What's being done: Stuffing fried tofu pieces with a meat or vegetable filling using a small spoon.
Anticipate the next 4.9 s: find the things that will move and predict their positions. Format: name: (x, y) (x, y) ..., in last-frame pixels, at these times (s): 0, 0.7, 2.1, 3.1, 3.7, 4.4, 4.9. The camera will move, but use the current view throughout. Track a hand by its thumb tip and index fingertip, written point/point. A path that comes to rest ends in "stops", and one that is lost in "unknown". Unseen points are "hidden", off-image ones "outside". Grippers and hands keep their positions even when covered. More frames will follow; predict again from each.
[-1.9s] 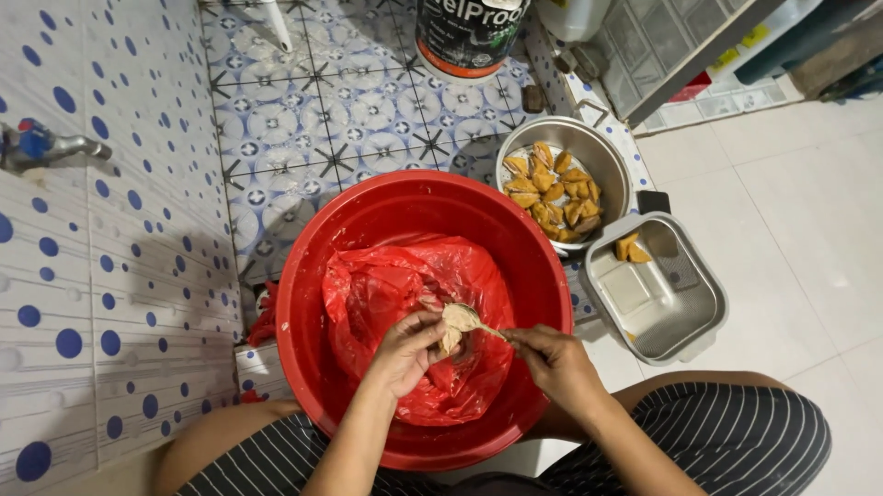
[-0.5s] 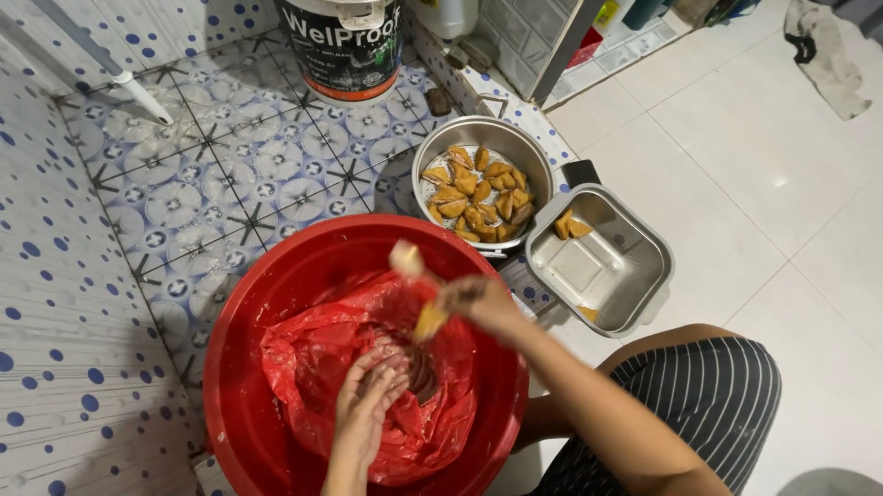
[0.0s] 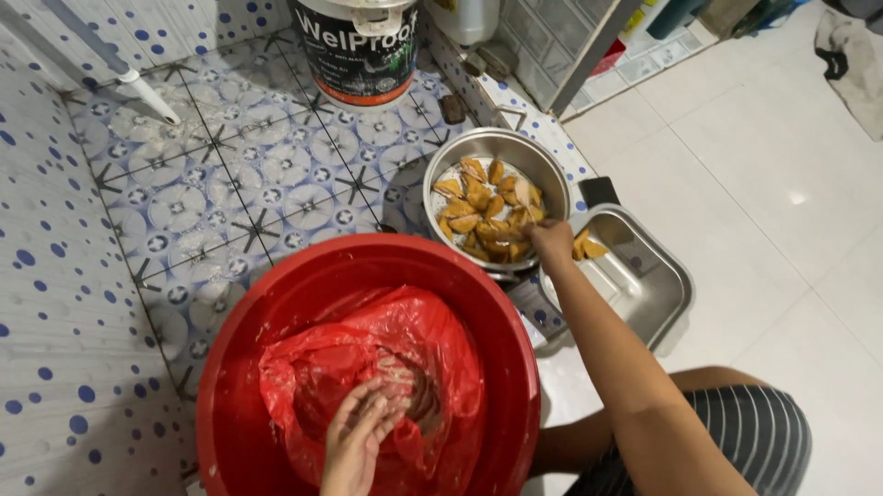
small metal spoon: (530, 209) (609, 190) (640, 232) (421, 350) (408, 358) (404, 348) (406, 336)
fried tofu piece: (579, 244) (579, 244) (590, 243) (380, 409) (387, 412) (388, 401) (393, 401)
left hand: (379, 399)/(380, 380) (379, 396)/(380, 377) (379, 389)/(378, 373) (384, 403)/(379, 381) (395, 406)/(386, 382) (391, 402)/(386, 381) (385, 398)/(382, 381)
right hand: (523, 228)/(524, 230) (578, 201)/(591, 206) (600, 243)/(610, 253) (402, 403)/(435, 409) (388, 426)/(422, 424) (400, 411)/(423, 410) (412, 402)/(424, 399)

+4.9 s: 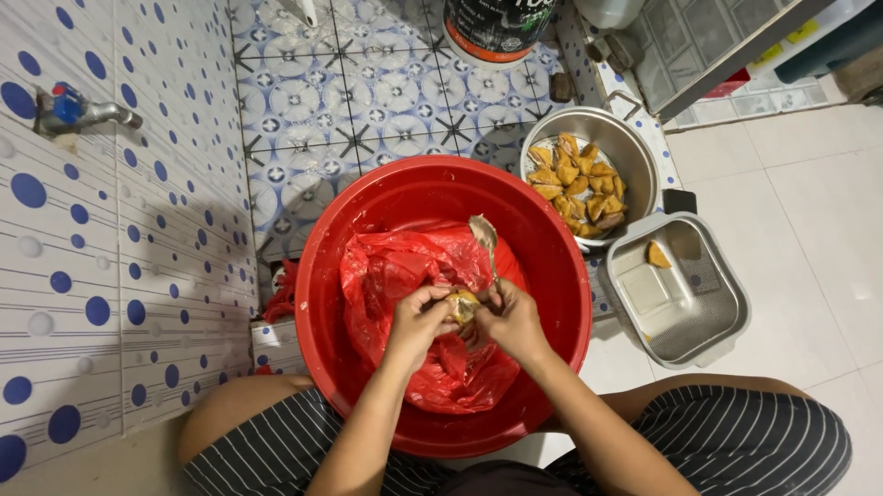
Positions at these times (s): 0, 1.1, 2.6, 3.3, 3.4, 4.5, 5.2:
small metal spoon: (490, 254) hidden hidden (483, 383) (490, 345) (448, 344) (464, 335)
fried tofu piece: (462, 304) (431, 280) (428, 279) (438, 370) (437, 380) (407, 296) (407, 291)
left hand: (453, 301)/(452, 289) (425, 284)/(418, 273) (421, 280)/(413, 271) (426, 374)/(423, 374) (418, 380)/(424, 370) (407, 308)/(403, 291) (408, 296)/(400, 278)
right hand: (476, 312)/(490, 310) (485, 367)/(486, 374) (492, 362)/(482, 368) (539, 398)/(498, 385) (532, 357)/(508, 355) (457, 357)/(449, 352) (490, 349)/(481, 342)

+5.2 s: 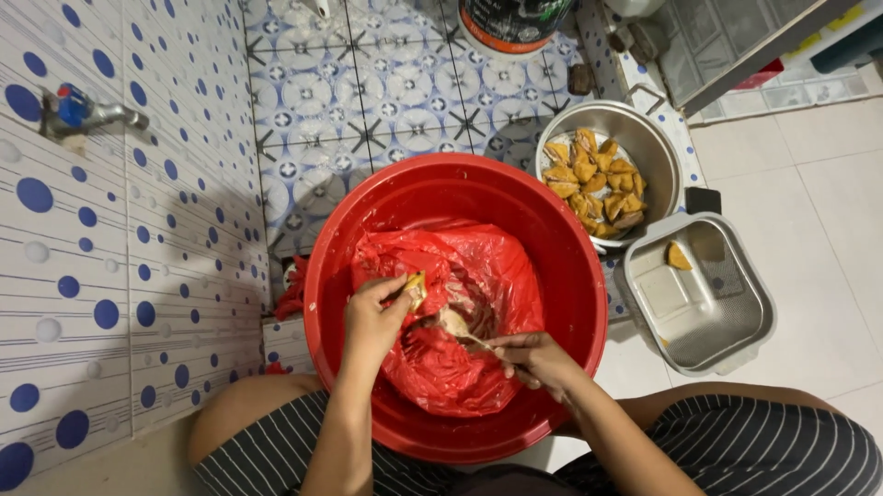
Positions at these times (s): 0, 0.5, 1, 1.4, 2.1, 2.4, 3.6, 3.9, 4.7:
small metal spoon: (472, 336) (486, 302) (480, 312) (499, 322) (503, 298) (504, 308) (465, 398) (456, 420) (451, 368)
fried tofu piece: (414, 291) (441, 295) (441, 292) (449, 293) (470, 303) (466, 293) (425, 266) stops
left hand: (415, 296)/(407, 277) (429, 293)/(432, 282) (426, 290)/(433, 288) (432, 291)/(441, 287) (460, 305)/(463, 294) (456, 298)/(456, 279) (412, 276)/(410, 263) stops
right hand: (498, 351)/(490, 343) (508, 329)/(501, 309) (519, 345)/(498, 319) (544, 355)/(524, 332) (534, 333)/(518, 306) (536, 340)/(522, 322) (497, 398)/(481, 395) (498, 439)/(469, 416) (462, 349)/(460, 345)

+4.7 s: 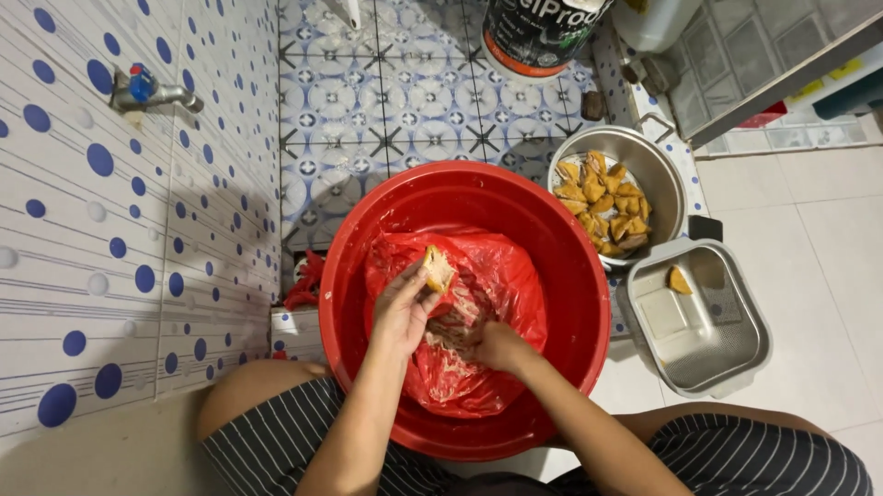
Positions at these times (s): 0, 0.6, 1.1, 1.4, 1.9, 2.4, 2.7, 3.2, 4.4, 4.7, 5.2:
small metal spoon: (456, 372) (455, 339) (464, 337) (493, 308) (482, 309) (507, 333) (525, 317) (519, 317) (520, 333) (543, 301) (540, 304)
fried tofu piece: (436, 269) (428, 266) (427, 265) (431, 271) (445, 288) (447, 286) (453, 288) (482, 321) (479, 310) (482, 319) (491, 333)
left hand: (423, 273)/(423, 260) (416, 268)/(415, 257) (413, 268)/(414, 257) (417, 273)/(417, 264) (434, 287)/(436, 284) (432, 287)/(440, 282) (442, 288)/(445, 282) (476, 318)/(476, 301) (470, 311)/(473, 297) (474, 313)/(477, 303) (486, 327)/(490, 317)
right hand: (467, 355)/(464, 351) (476, 350)/(468, 342) (487, 347)/(482, 337) (518, 331)/(510, 316) (513, 346)/(501, 318) (552, 365)/(529, 342) (553, 351)/(544, 329) (564, 348)/(539, 325) (557, 356)/(541, 341) (566, 329)/(551, 313) (566, 339)/(549, 317)

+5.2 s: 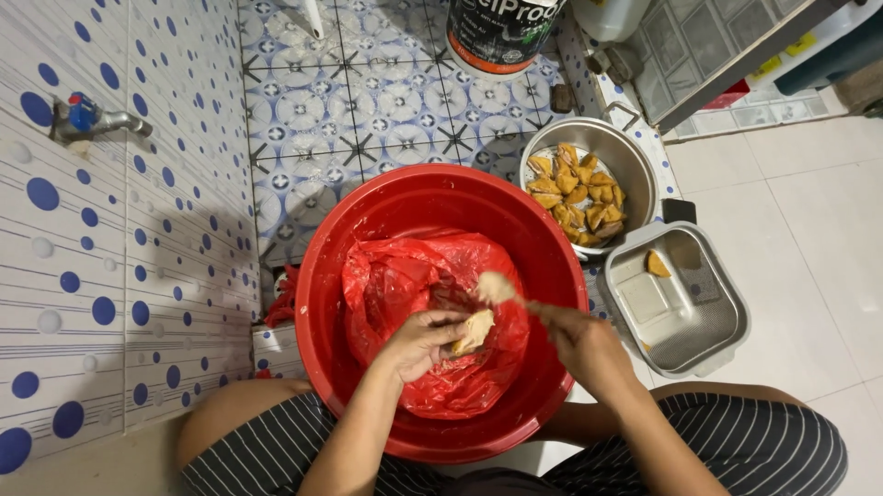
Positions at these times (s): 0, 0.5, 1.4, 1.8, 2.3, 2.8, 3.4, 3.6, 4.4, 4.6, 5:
small metal spoon: (516, 299) (487, 302) (614, 170) (623, 191) (713, 234) (695, 257) (719, 267) (709, 240) (511, 271) stops
fried tofu piece: (472, 332) (479, 340) (603, 197) (606, 205) hidden hidden hidden hidden hidden hidden hidden
fried tofu piece: (655, 263) (655, 263) (655, 263) (655, 263) (655, 263) (660, 262) (668, 260) (648, 237) (471, 316) (466, 307) (468, 321)
left hand: (466, 327)/(470, 316) (475, 324)/(484, 319) (435, 300)/(440, 294) (427, 303)/(434, 297) (425, 303)/(431, 295) (435, 297)/(436, 298) (433, 298)/(436, 291) (434, 298)/(436, 292) (476, 326)/(465, 296) (471, 324)/(464, 294) (465, 323)/(465, 301)
right hand: (544, 332)/(526, 312) (505, 341)/(496, 312) (605, 203)/(603, 196) (613, 216)/(626, 203) (682, 250)/(686, 250) (654, 270)/(669, 269) (674, 275)/(682, 276) (658, 248)/(667, 256) (480, 314)/(500, 317) (475, 317)/(503, 318) (476, 322)/(507, 315)

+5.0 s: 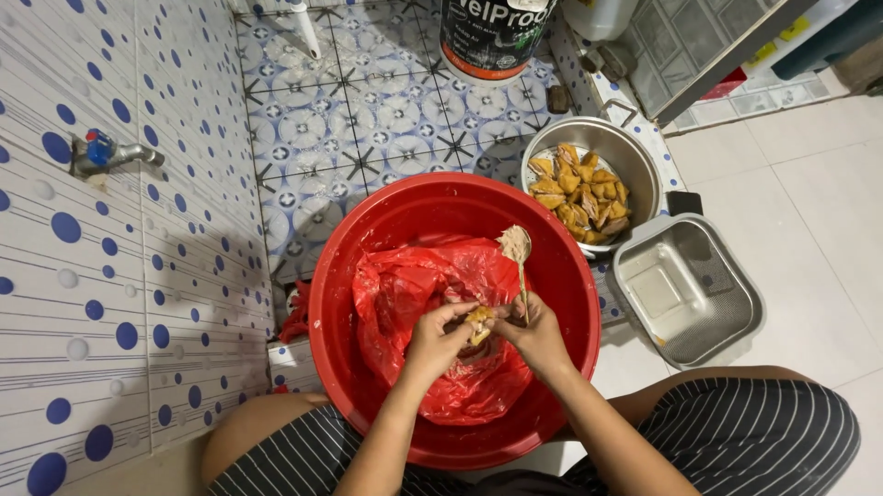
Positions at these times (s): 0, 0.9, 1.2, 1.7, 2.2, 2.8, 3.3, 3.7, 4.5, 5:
small metal spoon: (521, 269) (511, 278) (500, 307) (482, 315) (480, 325) (500, 327) (491, 321) (493, 308) (472, 336) (462, 349)
fried tofu piece: (479, 324) (477, 327) (466, 311) (461, 313) (453, 310) (452, 308) (448, 301) (457, 309) (432, 296) (441, 295)
left hand: (476, 325)/(475, 304) (472, 325)/(473, 309) (458, 316)/(455, 299) (449, 314)/(454, 309) (444, 313)/(448, 305) (441, 310)/(448, 305) (442, 306)/(437, 289) (450, 310)/(448, 300) (430, 295)/(424, 284) (436, 297)/(430, 286)
right hand: (487, 324)/(518, 315) (491, 325)/(513, 329) (511, 337)/(515, 359) (499, 351)/(497, 323) (514, 350)/(494, 324) (535, 361)/(519, 327) (522, 344)/(508, 333) (527, 331)/(508, 316) (473, 362)/(476, 356) (475, 352)/(470, 353)

